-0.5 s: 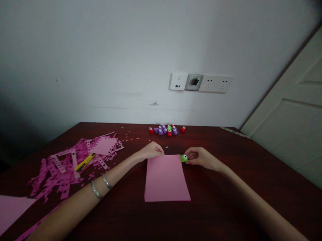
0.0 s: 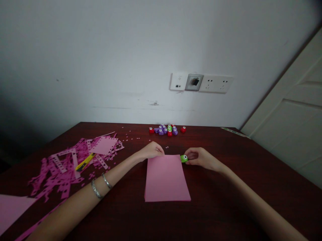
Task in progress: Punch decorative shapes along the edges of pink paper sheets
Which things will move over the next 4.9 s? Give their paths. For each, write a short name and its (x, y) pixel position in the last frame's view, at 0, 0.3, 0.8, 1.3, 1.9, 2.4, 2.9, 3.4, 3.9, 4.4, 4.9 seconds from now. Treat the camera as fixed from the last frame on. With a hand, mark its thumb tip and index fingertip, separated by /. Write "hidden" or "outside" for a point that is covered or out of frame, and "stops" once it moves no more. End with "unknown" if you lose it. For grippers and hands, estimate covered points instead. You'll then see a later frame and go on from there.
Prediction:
left hand: (163, 156)/(165, 157) (163, 156)/(165, 157) (163, 156)/(165, 157) (163, 155)/(165, 156) (163, 155)/(165, 156) (163, 155)/(165, 155) (164, 157)/(165, 158) (166, 157)/(165, 157) (177, 184)/(172, 164) (178, 182)/(173, 163) (178, 151)/(174, 161)
right hand: (186, 164)/(185, 158) (186, 163)/(185, 158) (186, 162)/(185, 157) (186, 163)/(185, 157) (185, 162)/(185, 157) (185, 162)/(185, 157) (182, 163)/(182, 159) (181, 164)/(179, 160) (181, 164)/(180, 160) (181, 164)/(180, 158) (178, 154)/(187, 165)

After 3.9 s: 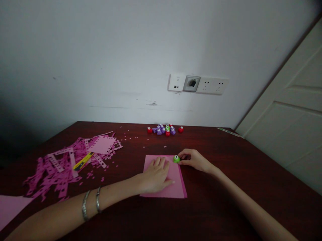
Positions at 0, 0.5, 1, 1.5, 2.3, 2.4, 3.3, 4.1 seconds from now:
left hand: (175, 181)/(170, 162) (176, 180)/(170, 162) (176, 150)/(172, 160) (182, 157)/(173, 162) (183, 159)/(173, 164) (181, 159)/(174, 164) (181, 159)/(173, 164) (176, 159)/(168, 160)
right hand: (179, 162)/(178, 159) (179, 162)/(178, 157) (176, 153)/(184, 163) (175, 159)/(182, 165) (176, 158)/(181, 162) (177, 158)/(179, 162) (175, 158)/(175, 159) (174, 157)/(186, 164)

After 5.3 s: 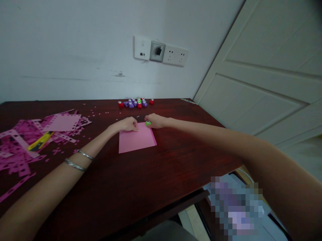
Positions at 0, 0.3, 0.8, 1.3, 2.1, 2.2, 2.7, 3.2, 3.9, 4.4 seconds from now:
green craft punch: (148, 123) (148, 124) (149, 124) (152, 123) (157, 122) stops
red craft punch: (121, 104) (121, 104) (121, 104) (121, 104) (121, 104) (121, 104) (121, 104) (120, 105) (136, 109) (136, 119)
left hand: (138, 131)/(136, 130) (138, 131)/(136, 130) (138, 131)/(136, 131) (138, 131)/(136, 131) (137, 130)/(135, 130) (136, 124)/(133, 125) (118, 108)/(114, 106) (122, 108)/(120, 107) (137, 115)/(136, 112) (137, 124)/(137, 121)

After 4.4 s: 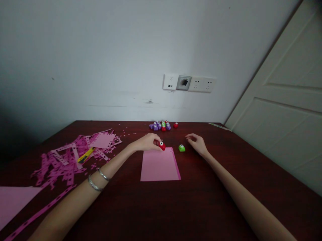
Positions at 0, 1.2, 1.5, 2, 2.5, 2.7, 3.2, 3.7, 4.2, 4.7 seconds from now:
red craft punch: (162, 145) (173, 152) (178, 152) stops
left hand: (162, 150)/(162, 146) (161, 152)/(160, 149) (155, 152)/(155, 150) (155, 154)/(156, 149) (156, 154)/(156, 149) (156, 154)/(156, 149) (155, 154)/(156, 149) (154, 154)/(156, 147) (154, 149)/(156, 149) (154, 146)/(155, 147)
right hand: (188, 139)/(185, 138) (175, 156)/(174, 153) (179, 156)/(178, 154) stops

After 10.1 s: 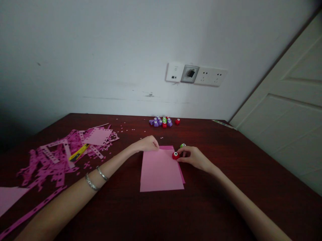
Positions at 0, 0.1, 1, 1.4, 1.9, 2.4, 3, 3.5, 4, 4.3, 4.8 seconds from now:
left hand: (158, 150)/(159, 152) (159, 152)/(160, 151) (168, 168)/(163, 156) (171, 151)/(164, 155) (180, 151)/(171, 160) (181, 155)/(170, 159) (178, 153)/(170, 157) (174, 180)/(169, 159) (172, 172)/(166, 153) stops
right hand: (177, 159)/(176, 155) (177, 159)/(176, 155) (178, 161)/(176, 156) (178, 150)/(184, 160) (172, 153)/(184, 164) (171, 153)/(184, 163) (171, 154)/(183, 161) (178, 161)/(177, 154) (175, 154)/(174, 151) stops

